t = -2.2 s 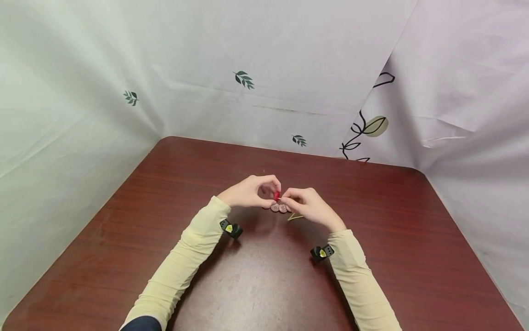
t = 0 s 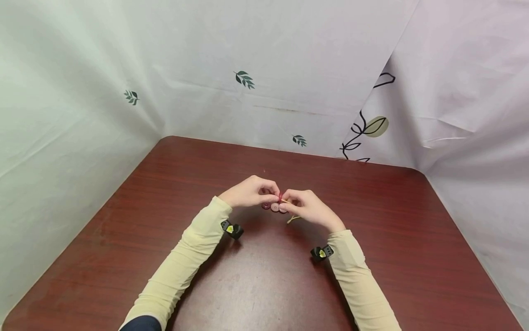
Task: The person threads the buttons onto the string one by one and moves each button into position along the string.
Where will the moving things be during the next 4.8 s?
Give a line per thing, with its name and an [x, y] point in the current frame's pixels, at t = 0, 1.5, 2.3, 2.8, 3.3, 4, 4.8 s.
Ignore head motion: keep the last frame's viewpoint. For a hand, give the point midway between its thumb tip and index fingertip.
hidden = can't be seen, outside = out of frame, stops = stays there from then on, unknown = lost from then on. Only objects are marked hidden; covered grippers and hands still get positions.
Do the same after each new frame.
bright red button: [279, 197] [282, 195] [282, 203] [288, 202] [293, 203] [299, 206] [307, 209]
yellow string: [291, 218] [280, 217] [280, 215] [286, 212] [290, 205] [290, 201] [287, 196]
left hand: [274, 202] [272, 199] [270, 196] [269, 193] [269, 192] [264, 187] [258, 182]
right hand: [277, 209] [277, 200] [278, 206] [282, 206] [287, 208] [295, 211] [303, 212]

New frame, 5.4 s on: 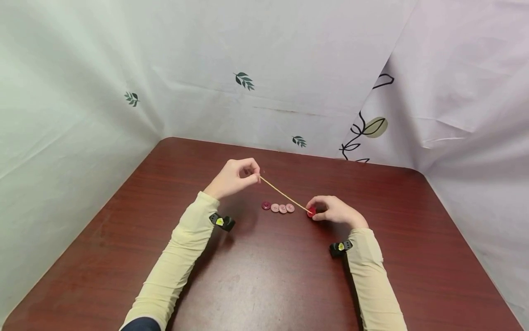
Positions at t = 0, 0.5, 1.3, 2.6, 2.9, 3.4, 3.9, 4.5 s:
yellow string: [286, 196] [287, 196] [289, 202] [294, 208] [294, 208] [295, 210] stops
left hand: [253, 178] [254, 179] [259, 179] [270, 191] [270, 193] [269, 204] [266, 207] [264, 208]
right hand: [308, 216] [311, 217] [302, 194] [280, 191] [282, 190] [283, 194] [281, 199] [281, 200]

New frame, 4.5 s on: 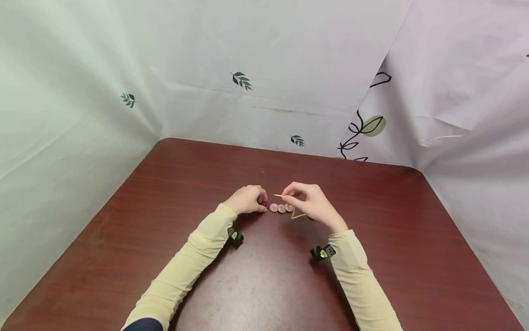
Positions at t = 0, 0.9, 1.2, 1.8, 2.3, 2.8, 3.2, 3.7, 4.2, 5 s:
dark magenta button: [264, 204] [264, 203] [265, 196] [269, 192] [271, 189] [274, 185] [277, 184] [279, 185] [281, 187] [281, 190]
left hand: [262, 208] [261, 207] [263, 200] [269, 195] [270, 191] [272, 187] [274, 188] [275, 189] [276, 191] [277, 193]

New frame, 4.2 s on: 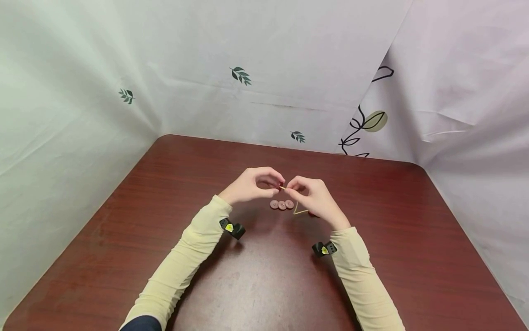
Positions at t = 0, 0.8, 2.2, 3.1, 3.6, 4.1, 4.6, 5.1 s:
dark magenta button: [281, 185] [281, 187] [283, 188] [283, 187] [284, 188] [286, 190] [290, 196] [294, 199]
yellow string: [296, 208] [295, 208] [285, 208] [286, 208] [286, 208] [287, 207] [289, 204] [290, 196]
right hand: [284, 193] [282, 193] [282, 195] [277, 192] [279, 192] [282, 195] [287, 200] [290, 203]

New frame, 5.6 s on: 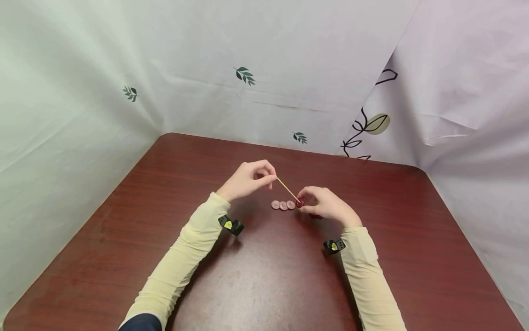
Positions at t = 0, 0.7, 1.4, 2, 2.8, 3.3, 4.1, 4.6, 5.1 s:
dark magenta button: [299, 202] [306, 206] [311, 210] [313, 211] [304, 211] stops
yellow string: [290, 191] [292, 191] [292, 192] [293, 192] [289, 202] [287, 201] [301, 199] stops
left hand: [271, 179] [269, 175] [270, 175] [269, 175] [275, 181] [280, 184] [280, 187] [278, 196] [275, 208]
right hand: [296, 207] [304, 209] [307, 213] [309, 213] [298, 185] [281, 183] [289, 187] stops

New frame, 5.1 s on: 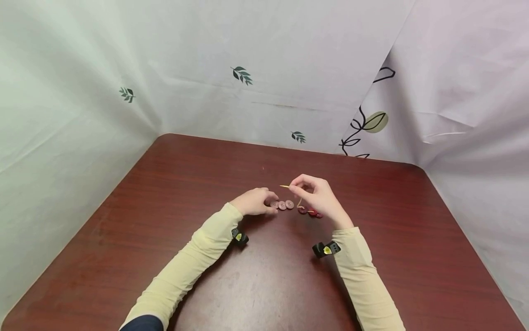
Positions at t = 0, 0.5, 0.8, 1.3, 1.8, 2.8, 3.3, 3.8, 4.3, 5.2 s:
pale pink button: [274, 205] [275, 206] [275, 207] [276, 201] [278, 197] [283, 192] [283, 192] [284, 193] [285, 192] [290, 186]
left hand: [274, 208] [272, 209] [272, 211] [274, 202] [274, 198] [280, 193] [281, 194] [281, 195] [281, 194] [283, 190]

